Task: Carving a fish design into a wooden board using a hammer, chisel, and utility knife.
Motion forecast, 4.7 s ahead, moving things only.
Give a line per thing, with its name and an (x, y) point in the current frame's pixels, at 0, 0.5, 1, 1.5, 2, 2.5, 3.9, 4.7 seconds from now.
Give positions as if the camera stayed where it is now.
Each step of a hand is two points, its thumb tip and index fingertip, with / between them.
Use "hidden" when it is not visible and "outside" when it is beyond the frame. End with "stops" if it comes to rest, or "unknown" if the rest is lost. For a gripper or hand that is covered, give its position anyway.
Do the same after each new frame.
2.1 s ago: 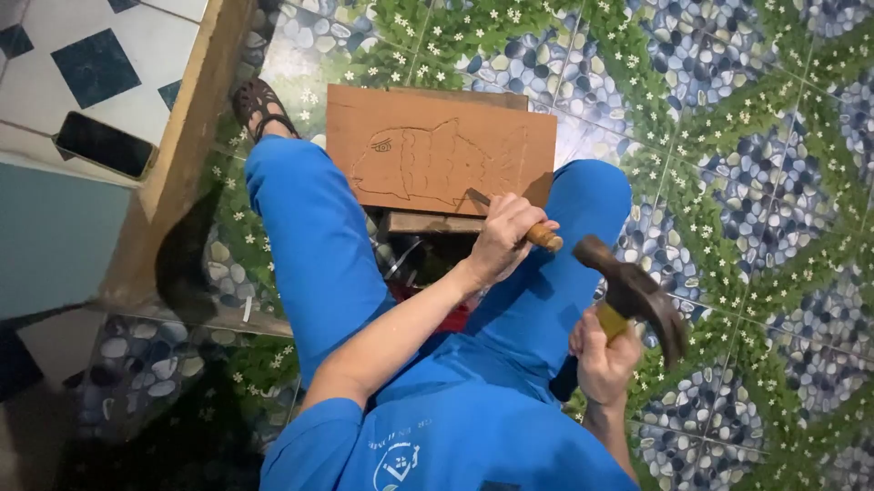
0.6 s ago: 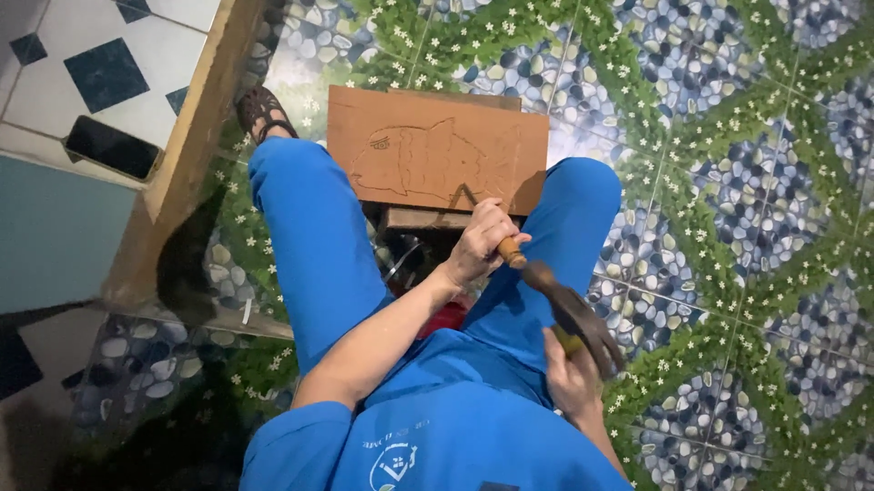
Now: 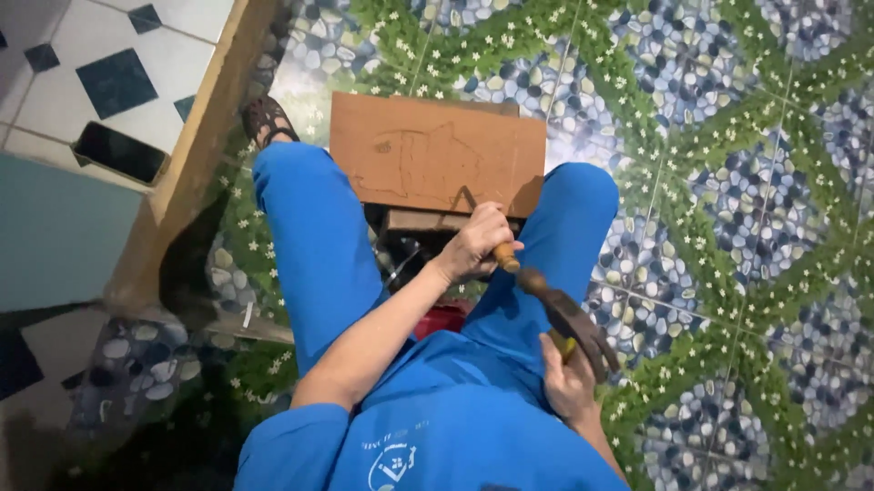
claw hammer with yellow and black handle: (567, 341) (569, 345) (565, 328) (560, 331) (569, 333) (561, 321) (575, 333) (559, 294)
wooden-handled chisel: (494, 237) (491, 232) (493, 233) (493, 229) (495, 226) (494, 222) (495, 224) (486, 205)
left hand: (522, 249)/(508, 243) (519, 242)/(503, 240) (522, 243)/(509, 240) (523, 237)/(509, 237) (525, 228)/(512, 233) (528, 217)/(513, 229) (528, 223)/(510, 231) (524, 202)/(510, 215)
right hand: (547, 339)/(554, 324) (544, 339)/(540, 349) (548, 330)/(547, 334) (541, 330)/(553, 305) (549, 328)/(550, 334) (541, 326)/(555, 310) (552, 322)/(552, 347) (541, 302)/(538, 299)

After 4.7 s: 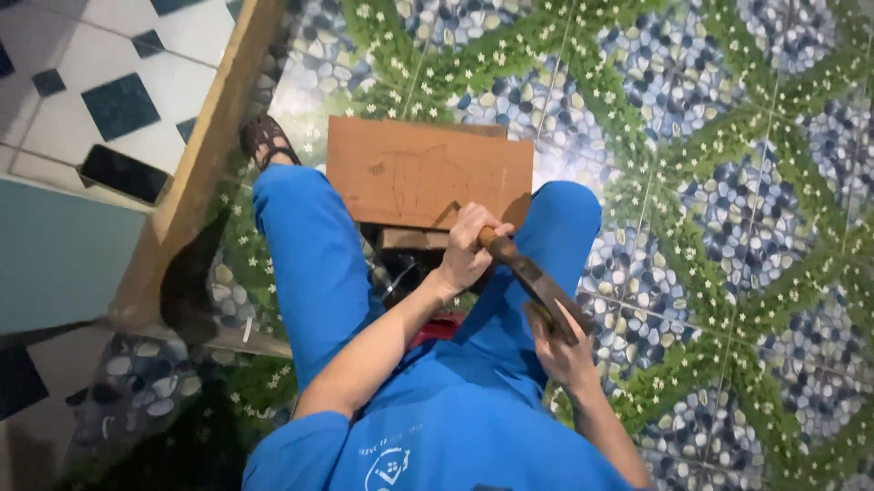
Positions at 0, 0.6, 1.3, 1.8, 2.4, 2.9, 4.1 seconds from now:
claw hammer with yellow and black handle: (549, 311) (565, 283) (523, 243) (524, 242) (519, 240) stops
wooden-handled chisel: (477, 228) (461, 264) (442, 250) (437, 239) (438, 241) (423, 165) hidden
left hand: (513, 226)/(500, 238) (476, 275)/(482, 232) (453, 258)/(448, 206) (448, 240)/(452, 201) (449, 244)/(451, 203) (464, 165)/(467, 139) (470, 200)/(505, 210)
right hand: (532, 319)/(529, 315) (546, 287)/(545, 292) (508, 249)/(515, 262) (513, 248)/(516, 263) (506, 250)/(513, 264) stops

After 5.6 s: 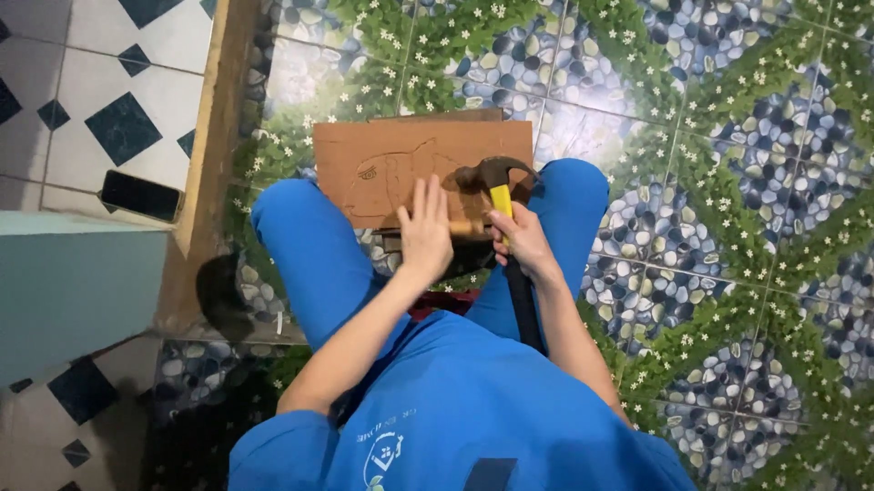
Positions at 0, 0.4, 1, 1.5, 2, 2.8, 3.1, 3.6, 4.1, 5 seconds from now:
claw hammer with yellow and black handle: (507, 225) (517, 224) (515, 227) (511, 230) (515, 233) (538, 125) (543, 106) (551, 101) (550, 111) (531, 206)
wooden-handled chisel: (437, 230) (443, 233) (430, 166) (442, 112) (443, 123) (459, 129) (463, 123) (462, 118) (453, 119) (452, 284)
left hand: (435, 231)/(442, 193) (441, 237)/(451, 193) (459, 162)/(457, 151) (457, 98)/(457, 101) (467, 110)/(459, 120) (501, 117)/(483, 131) (497, 108)/(483, 125) (497, 108)/(473, 126) (488, 105)/(471, 122) (478, 286)/(471, 248)
right hand: (491, 212)/(489, 216) (505, 213)/(502, 218) (502, 217)/(500, 221) (495, 220)/(502, 227) (502, 226)/(499, 222) (518, 153)/(533, 137) (531, 139)/(541, 127) (539, 125)/(546, 121) (532, 131)/(536, 117) (518, 185)/(511, 187)

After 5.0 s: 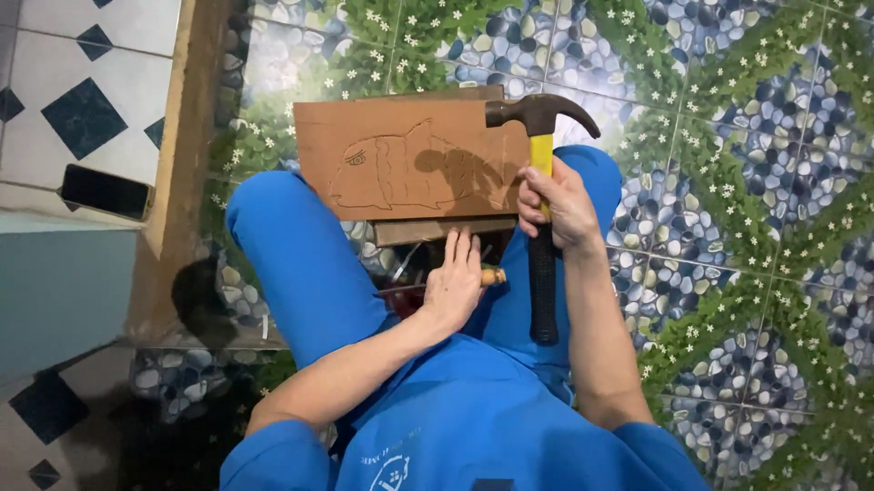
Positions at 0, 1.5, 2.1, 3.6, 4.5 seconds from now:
claw hammer with yellow and black handle: (542, 191) (552, 237) (532, 223) (529, 231) (566, 187)
wooden-handled chisel: (453, 281) (446, 244) (450, 244) (437, 256) (440, 88)
left hand: (483, 283)/(474, 241) (473, 237)/(449, 191) (473, 244)/(451, 194) (460, 258)/(463, 201) (481, 74)/(477, 63)
right hand: (528, 168)/(519, 171) (540, 227)/(532, 223) (514, 210)/(510, 205) (516, 215)/(511, 205) (547, 166)/(554, 175)

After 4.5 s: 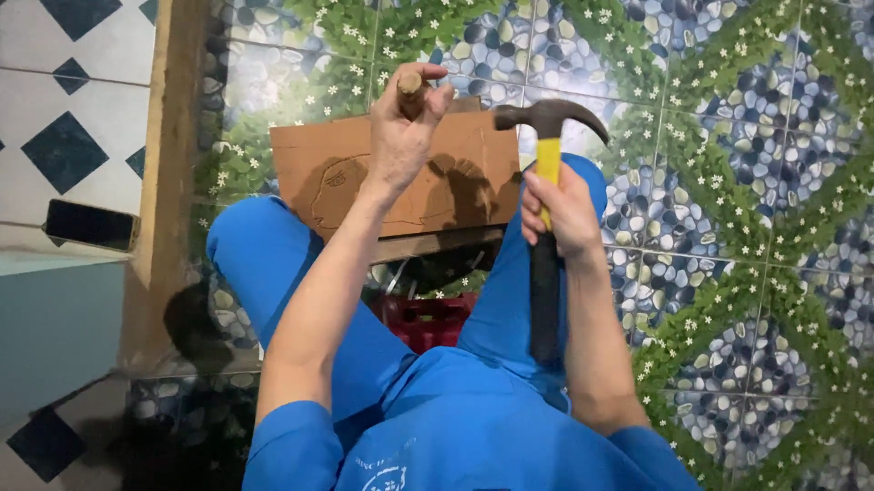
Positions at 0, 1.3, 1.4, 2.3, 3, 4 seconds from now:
claw hammer with yellow and black handle: (546, 195) (513, 205) (513, 205) (508, 207) (505, 219) (507, 221)
wooden-handled chisel: (410, 106) (408, 125) (402, 144) (400, 227) (382, 128) (421, 137)
left hand: (449, 91)/(445, 79) (444, 115)/(428, 131) (433, 152)/(430, 152) (418, 227)/(418, 172) (405, 111)/(394, 114) (455, 137)/(438, 142)
right hand: (525, 175)/(534, 184) (491, 187)/(496, 191) (492, 186)/(491, 185) (487, 191)/(485, 191) (484, 203)/(490, 208) (487, 207)/(491, 210)

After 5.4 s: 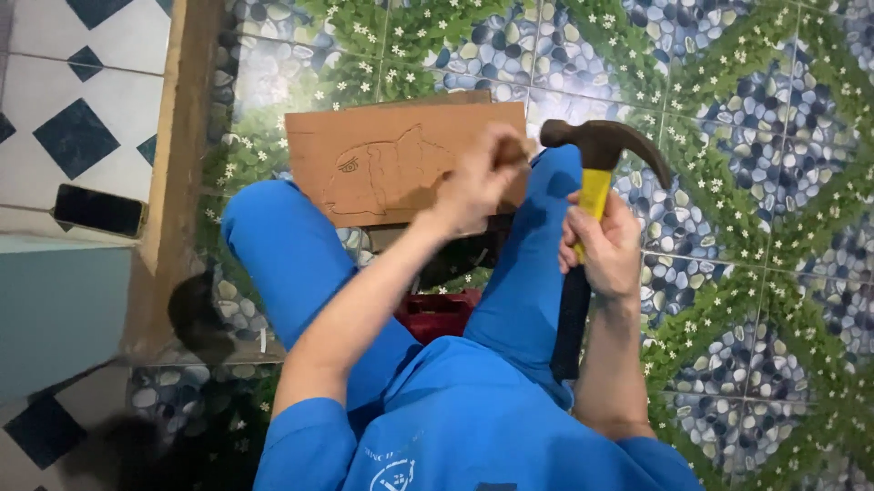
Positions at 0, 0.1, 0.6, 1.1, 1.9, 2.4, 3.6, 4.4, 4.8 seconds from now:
claw hammer with yellow and black handle: (587, 222) (604, 223) (628, 267) (638, 266) (631, 218) (627, 223) (617, 246) (606, 261) (604, 260)
wooden-handled chisel: (494, 164) (507, 183) (511, 189) (507, 170) (502, 154) (500, 154) (443, 103) (474, 113) (476, 113)
left hand: (525, 164)/(522, 136) (534, 197)/(544, 166) (543, 198)/(543, 192) (543, 176)/(536, 171) (536, 152)/(527, 143) (534, 154)/(526, 144) (467, 87)/(476, 78) (504, 112)/(501, 91) (504, 116)/(500, 90)
right hand: (574, 208)/(571, 197) (591, 209)/(589, 199) (615, 258)/(612, 248) (623, 256)/(619, 245) (614, 209)/(607, 202) (608, 216)/(600, 212) (602, 236)/(599, 239) (592, 247)/(590, 252) (589, 247)/(586, 250)

